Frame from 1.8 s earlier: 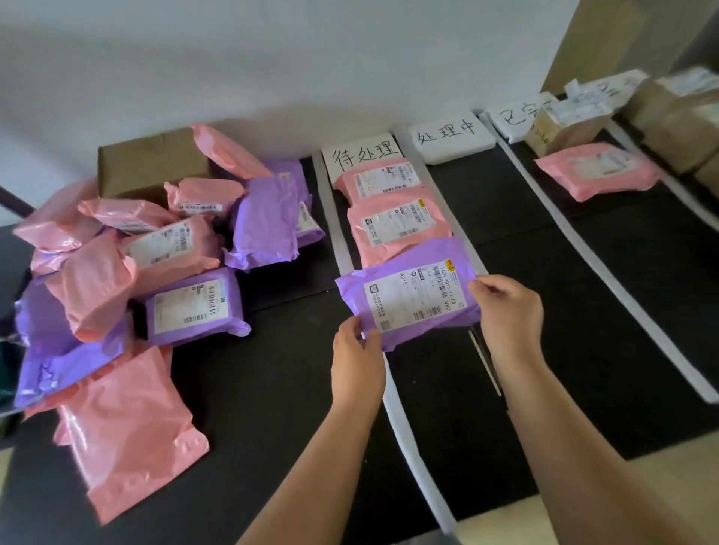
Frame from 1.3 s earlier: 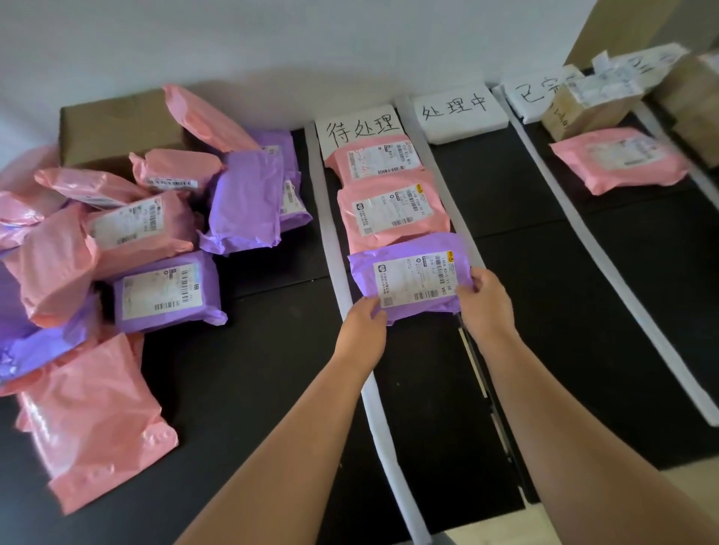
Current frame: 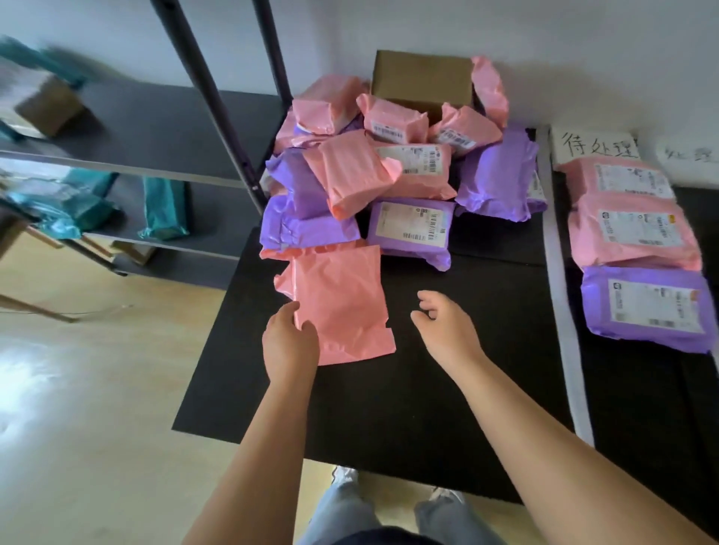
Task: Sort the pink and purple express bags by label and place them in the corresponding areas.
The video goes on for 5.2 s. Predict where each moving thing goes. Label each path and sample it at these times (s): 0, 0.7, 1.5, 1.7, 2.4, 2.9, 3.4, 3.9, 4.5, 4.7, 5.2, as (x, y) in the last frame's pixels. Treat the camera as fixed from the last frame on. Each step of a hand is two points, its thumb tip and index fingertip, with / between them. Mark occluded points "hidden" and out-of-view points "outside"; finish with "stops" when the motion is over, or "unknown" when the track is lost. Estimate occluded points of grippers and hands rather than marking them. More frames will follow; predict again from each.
pink express bag with orange handwriting: (340, 303) (346, 303) (372, 198) (377, 137) (356, 84) (348, 27) (353, 20) outside (361, 13) outside outside
left hand: (302, 324)/(293, 300) (297, 320)/(300, 292) (269, 140)/(283, 153) (263, 111)/(264, 90) outside/(202, 16) outside unknown
right hand: (415, 309)/(421, 287) (399, 328)/(410, 305) (437, 195)/(437, 194) (466, 131)/(465, 142) outside outside/(532, 24) unknown

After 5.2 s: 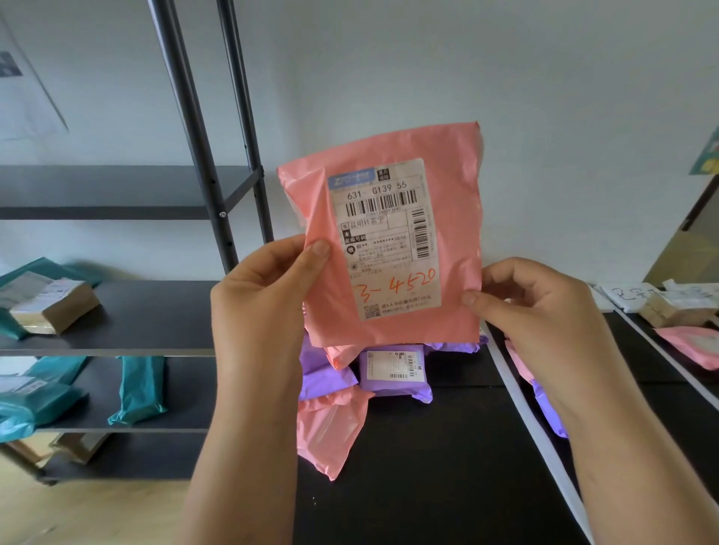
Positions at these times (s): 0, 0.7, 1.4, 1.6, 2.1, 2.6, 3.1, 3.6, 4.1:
pink express bag with orange handwriting: (390, 238) (495, 356) outside outside outside outside outside outside outside
left hand: (320, 243)/(319, 234) (457, 325)/(469, 317) outside outside outside outside outside outside/(716, 353) outside/(704, 332)
right hand: (464, 294)/(470, 295) (566, 346)/(568, 313) outside outside outside outside outside outside outside

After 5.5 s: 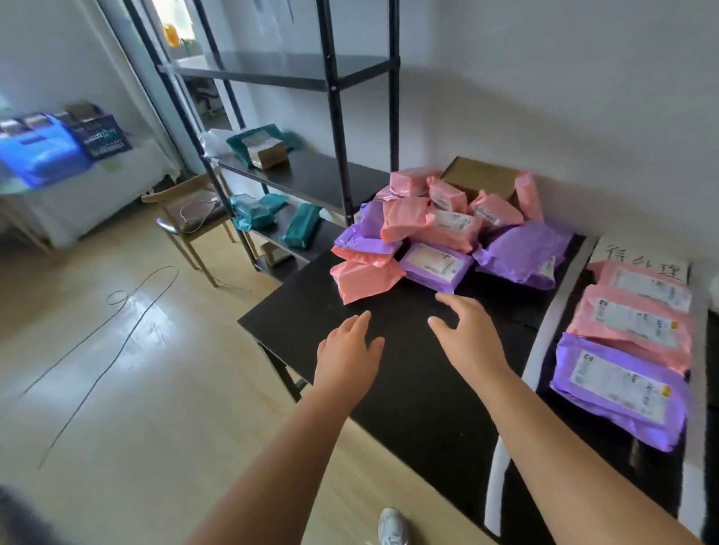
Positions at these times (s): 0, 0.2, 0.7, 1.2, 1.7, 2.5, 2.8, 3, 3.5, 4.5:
crumpled pink express bag: (406, 217) (406, 217) (406, 217) (408, 219) (408, 207) (458, 194) (469, 196) (463, 176) (466, 162) (477, 137)
left hand: (381, 335)/(366, 305) (366, 297)/(356, 276) (376, 247)/(376, 239) (385, 231)/(388, 228) (385, 196)/(392, 198) (423, 116)/(438, 138) (436, 147)/(439, 150) (430, 119)/(432, 123) (424, 83)/(429, 105) (417, 67)/(433, 96)
right hand: (433, 317)/(438, 293) (416, 286)/(419, 268) (420, 253)/(422, 238) (428, 225)/(429, 216) (428, 212)/(425, 202) (509, 148)/(505, 154) (538, 127)/(535, 130) (524, 127)/(554, 123) (506, 141)/(500, 147) (517, 126)/(510, 132)

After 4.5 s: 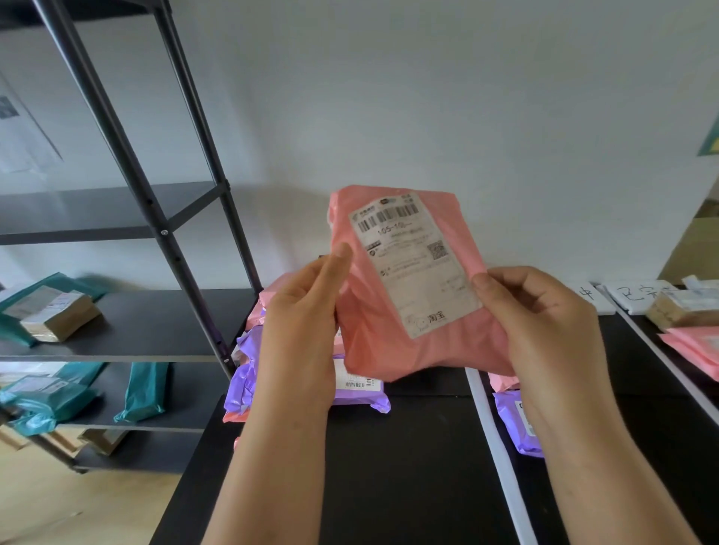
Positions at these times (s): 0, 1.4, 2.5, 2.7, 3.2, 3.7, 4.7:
crumpled pink express bag: (413, 281) (420, 305) (500, 452) (542, 454) (572, 413) (561, 404) (526, 413)
left hand: (353, 243)/(369, 261) (369, 293)/(376, 295) (465, 411)/(465, 388) (482, 433)/(466, 416) (535, 417)/(519, 406) (520, 416)/(499, 396) (244, 446)/(251, 438)
right hand: (478, 277)/(474, 284) (479, 291)/(462, 289) (557, 430)/(559, 431) (608, 450)/(608, 453) (619, 420)/(618, 412) (598, 405)/(607, 391) (325, 437)/(327, 420)

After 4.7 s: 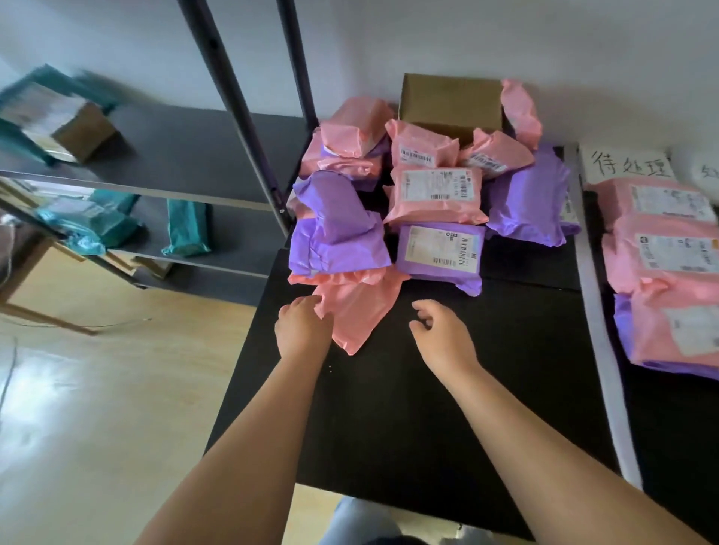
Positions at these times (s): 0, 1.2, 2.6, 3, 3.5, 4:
pink express bag with printed label: (359, 306) (418, 328) outside outside outside outside
left hand: (318, 315)/(323, 306) (393, 315)/(394, 329) outside unknown
right hand: (414, 320)/(414, 300) (470, 320)/(461, 309) outside unknown

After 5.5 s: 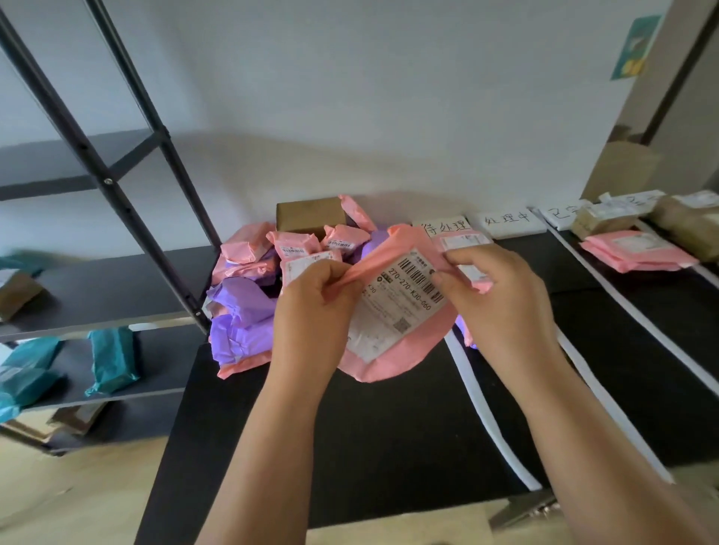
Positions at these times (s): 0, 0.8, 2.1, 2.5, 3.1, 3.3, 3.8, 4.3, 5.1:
pink express bag with printed label: (395, 303) (534, 352) (607, 311) (545, 279) (510, 262) (515, 259) (523, 249) stops
left hand: (356, 275)/(365, 274) (482, 356)/(478, 343) (612, 288)/(603, 280) (564, 261)/(554, 254) (535, 255)/(518, 248) (538, 253)/(522, 248) (523, 256)/(507, 239) (427, 361)/(401, 333) (324, 330)/(308, 312)
right hand: (434, 274)/(437, 260) (669, 373)/(670, 382) (701, 292)/(712, 277) (613, 253)/(611, 244) (569, 250)/(561, 239) (575, 245)/(567, 234) (570, 242)/(564, 228) (478, 327)/(464, 304) (358, 306)/(359, 286)

